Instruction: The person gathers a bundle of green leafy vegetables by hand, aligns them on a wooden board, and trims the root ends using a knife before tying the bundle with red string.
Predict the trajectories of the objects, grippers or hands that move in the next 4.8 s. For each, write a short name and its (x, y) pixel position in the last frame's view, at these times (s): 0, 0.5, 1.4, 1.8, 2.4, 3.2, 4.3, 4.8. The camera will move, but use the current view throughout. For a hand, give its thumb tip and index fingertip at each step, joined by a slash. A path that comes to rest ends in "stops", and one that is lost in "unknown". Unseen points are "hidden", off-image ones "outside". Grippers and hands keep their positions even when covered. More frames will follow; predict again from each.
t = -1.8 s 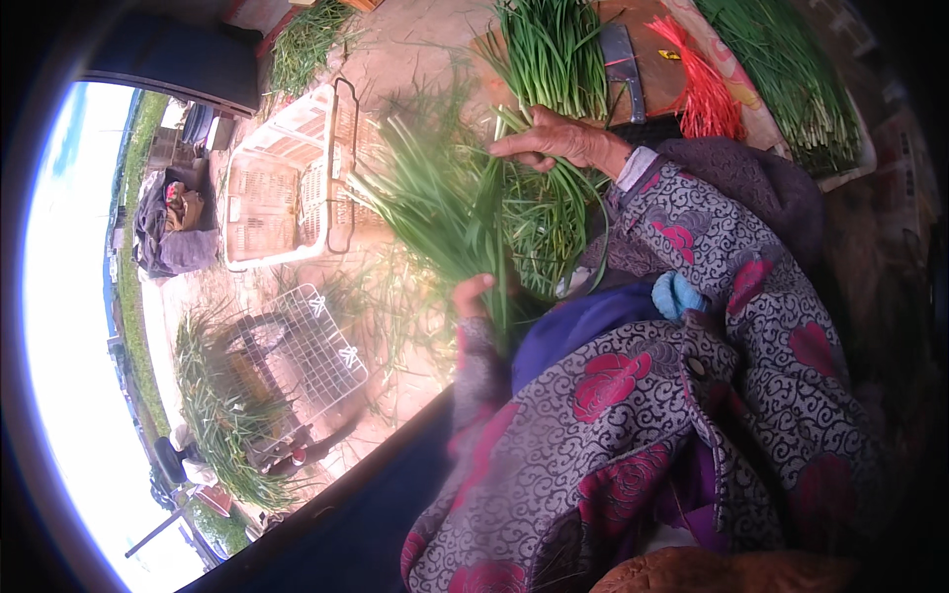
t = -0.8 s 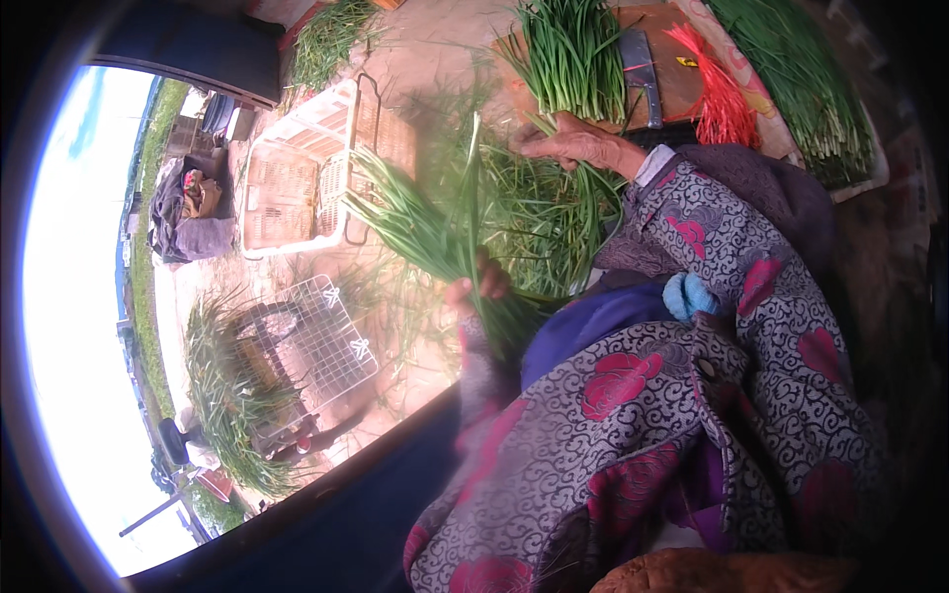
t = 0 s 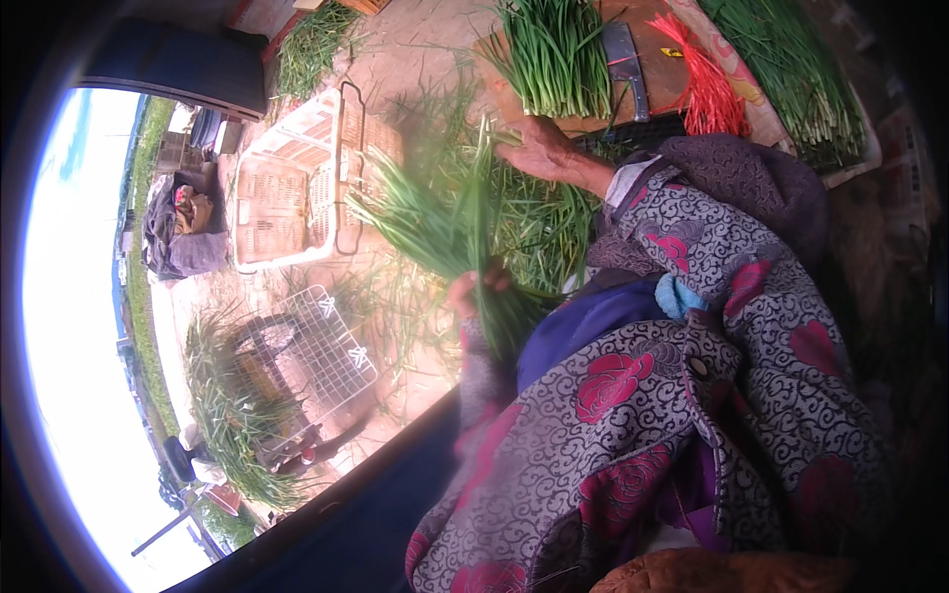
bunch of green chives: (452, 249) (445, 253) (400, 270) (455, 227) (454, 240) (434, 260) (449, 252) (458, 249)
bunch of green chives with aligned ends: (560, 190) (596, 155) (625, 144) (538, 199) (546, 204) (610, 163) (594, 181) (613, 157)
left hand: (471, 277)/(471, 246) (471, 285)/(474, 258) (433, 300)/(439, 275) (490, 276)/(485, 248) (497, 278)/(488, 252) (471, 287)/(472, 270) (480, 286)/(481, 269) (484, 287)/(491, 260)
right hand: (493, 148)/(501, 139) (565, 127)/(566, 120) (618, 142)/(608, 128) (483, 156)/(485, 158) (477, 160)/(482, 139) (573, 141)/(568, 122) (537, 168)/(521, 138) (551, 119)/(552, 114)

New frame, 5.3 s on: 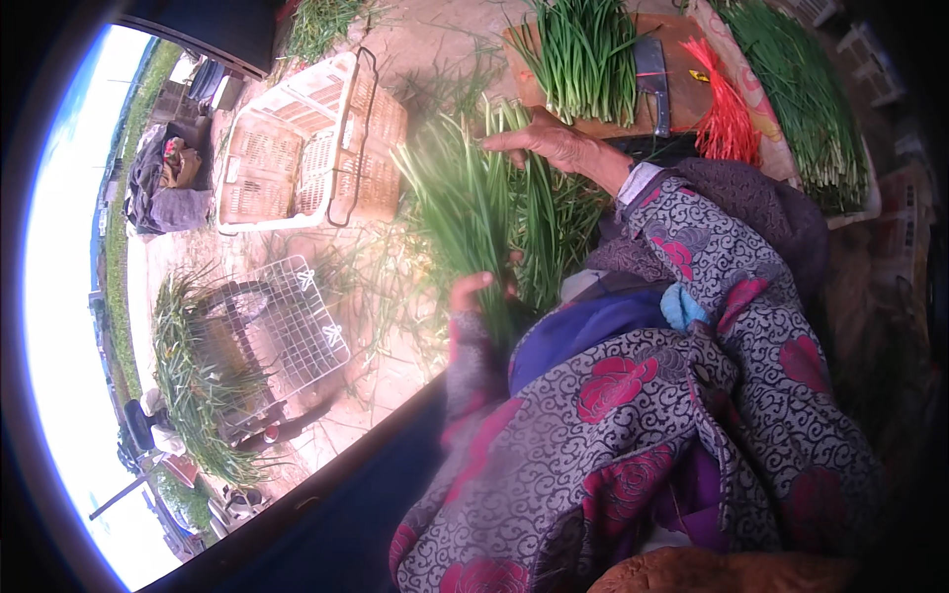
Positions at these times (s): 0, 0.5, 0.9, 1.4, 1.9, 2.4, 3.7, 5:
bunch of green chives: (470, 230) (442, 246) (468, 220) (429, 238) (451, 231) (466, 228) (452, 215) (416, 250)
bunch of green chives with aligned ends: (540, 200) (596, 191) (541, 200) (603, 170) (549, 191) (549, 192) (593, 196) (613, 140)
left hand: (484, 274)/(502, 249) (468, 258)/(476, 228) (499, 261)/(491, 236) (465, 258)/(460, 245) (476, 263)/(485, 255) (484, 261)/(493, 255) (490, 239)/(477, 226) (441, 266)/(444, 250)
right hand: (486, 145)/(489, 141) (593, 113)/(598, 108) (478, 152)/(491, 134) (557, 118)/(558, 105) (498, 152)/(490, 145) (502, 147)/(497, 138) (532, 169)/(530, 144) (564, 70)/(568, 58)

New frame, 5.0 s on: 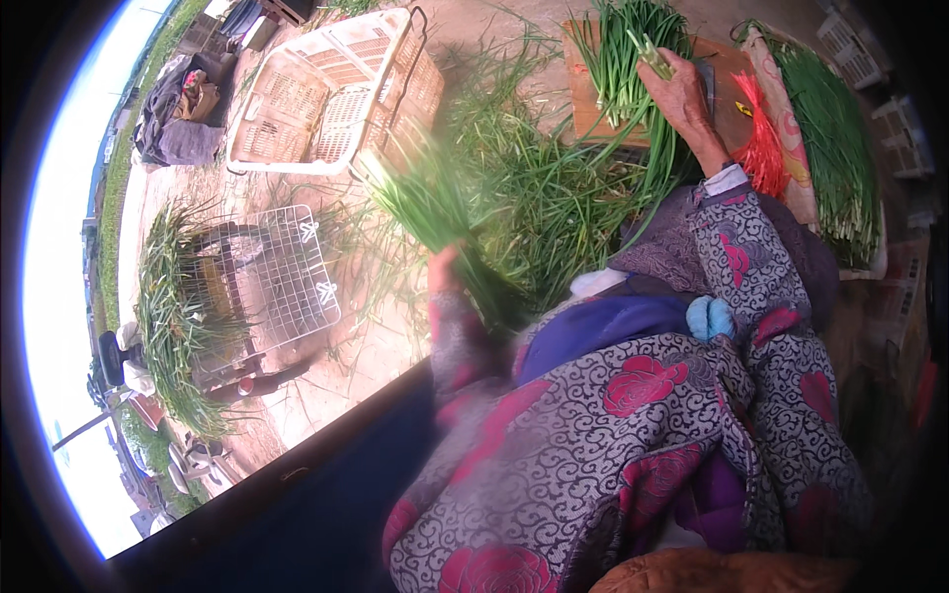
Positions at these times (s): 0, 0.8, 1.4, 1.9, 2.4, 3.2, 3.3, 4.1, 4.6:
bunch of green chives: (437, 219) (497, 194) (472, 200) (456, 197) (453, 205) (453, 198) (451, 200) (451, 199) (386, 222)
bunch of green chives with aligned ends: (660, 148) (591, 184) (619, 197) (615, 190) (605, 187) (607, 184) (605, 184) (605, 185) (663, 172)
left hand: (461, 240)/(464, 225) (524, 232)/(523, 218) (499, 225)/(491, 211) (496, 220)/(483, 208) (493, 223)/(485, 214) (491, 225)/(478, 210) (491, 225)/(478, 210) (480, 231)/(469, 213) (406, 232)/(409, 227)
right hand: (628, 71)/(632, 61) (560, 130)/(562, 119) (590, 152)/(588, 155) (563, 148)/(564, 112) (593, 106)/(604, 122) (564, 158)/(554, 132) (563, 158)/(554, 131) (557, 147)/(551, 121) (635, 173)/(631, 166)

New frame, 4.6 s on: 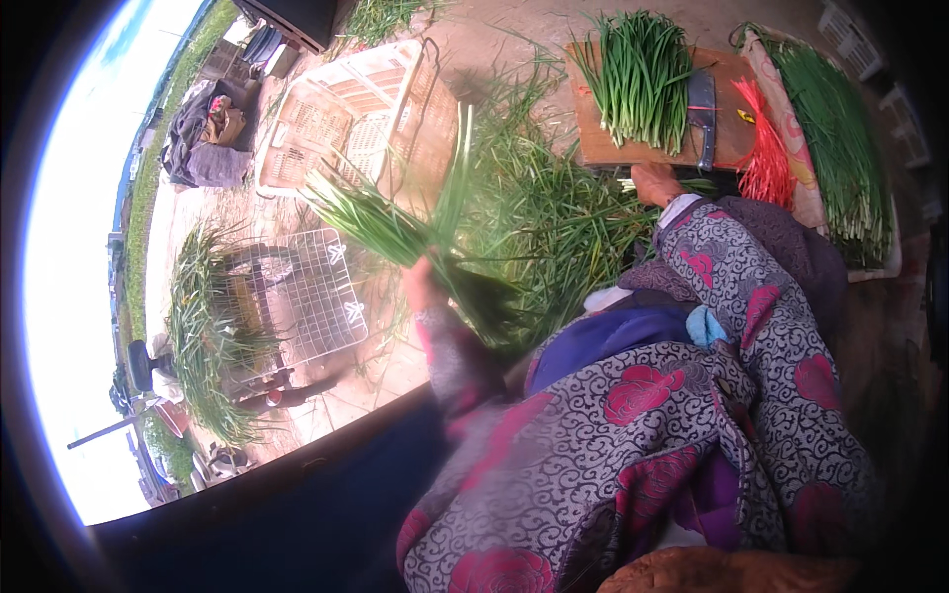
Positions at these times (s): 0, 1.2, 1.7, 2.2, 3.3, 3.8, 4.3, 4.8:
bunch of green chives: (408, 242) (508, 214) (476, 235) (489, 230) (508, 226) (495, 224) (504, 215) (473, 246)
bunch of green chives with aligned ends: (675, 187) (598, 199) (641, 179) (619, 190) (618, 200) (604, 224) (597, 214) (655, 170)
left hand: (426, 251)/(430, 246) (530, 246)/(528, 227) (497, 255)/(502, 240) (502, 242)/(509, 226) (521, 252)/(532, 228) (509, 248)/(508, 245) (521, 243)/(526, 243) (481, 247)/(489, 229)
right hand: (647, 188)/(644, 182) (584, 139)/(576, 139) (635, 91)/(641, 103) (603, 117)/(603, 112) (573, 146)/(573, 134) (579, 193)/(575, 188) (550, 167)/(559, 155) (641, 107)/(638, 103)

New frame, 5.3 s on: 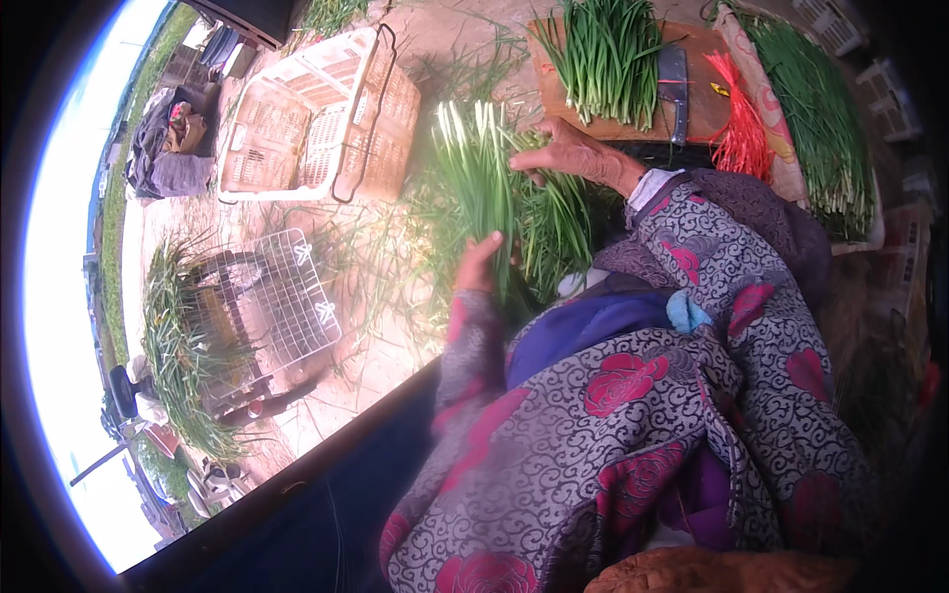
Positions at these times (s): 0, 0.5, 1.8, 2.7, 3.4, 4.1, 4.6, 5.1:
bunch of green chives: (483, 200) (434, 216) (451, 209) (477, 193) (447, 205) (446, 202) (434, 227) (493, 177)
bunch of green chives with aligned ends: (560, 205) (582, 203) (566, 190) (563, 191) (580, 186) (558, 181) (587, 170) (567, 205)
left hand: (498, 233)/(503, 225) (461, 236)/(459, 235) (480, 232)/(484, 221) (516, 223)/(509, 213) (487, 220)/(478, 210) (470, 223)/(466, 222) (456, 244)/(453, 244) (528, 198)/(519, 193)
right hand: (516, 168)/(525, 167) (527, 171)/(523, 156) (527, 127)/(531, 125) (513, 144)/(527, 132) (536, 149)/(535, 125) (534, 121)/(533, 109) (601, 112)/(580, 104) (530, 170)/(531, 146)

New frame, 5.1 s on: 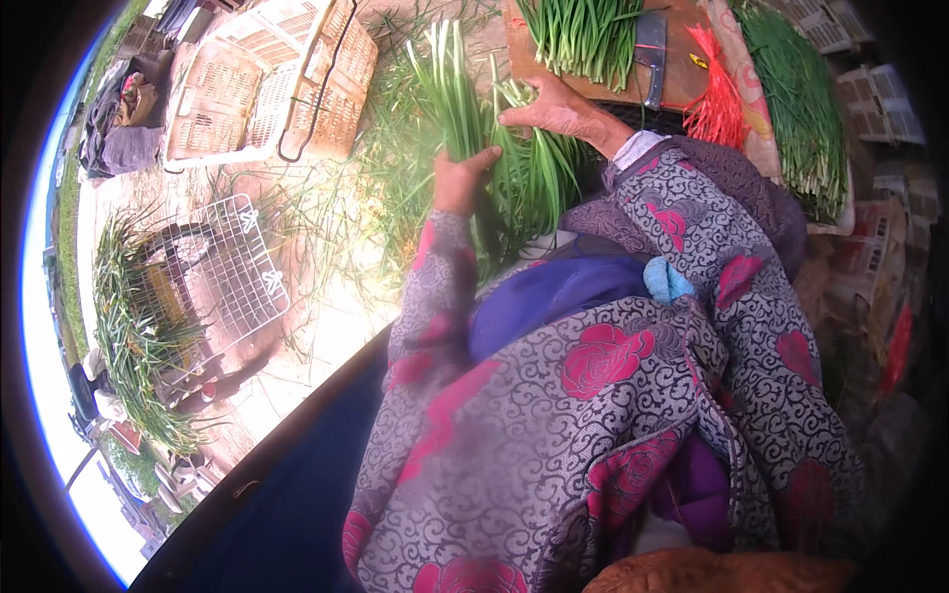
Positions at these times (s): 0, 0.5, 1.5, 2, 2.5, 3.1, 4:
bunch of green chives: (461, 126) (402, 157) (479, 134) (430, 149) (445, 138) (460, 134) (460, 120)
bunch of green chives with aligned ends: (540, 160) (558, 156) (530, 159) (578, 148) (517, 145) (530, 149) (527, 154)
left hand: (498, 150)/(488, 144) (436, 174)/(426, 173) (484, 153)/(508, 156) (422, 160)/(454, 152) (440, 159)/(464, 152) (461, 154)/(482, 148) (481, 140)/(490, 139)
right hand: (503, 120)/(506, 95) (521, 114)/(516, 104) (481, 102)/(498, 68) (552, 84)/(550, 77) (481, 88)/(480, 65) (492, 103)/(499, 70) (498, 105)/(494, 92)

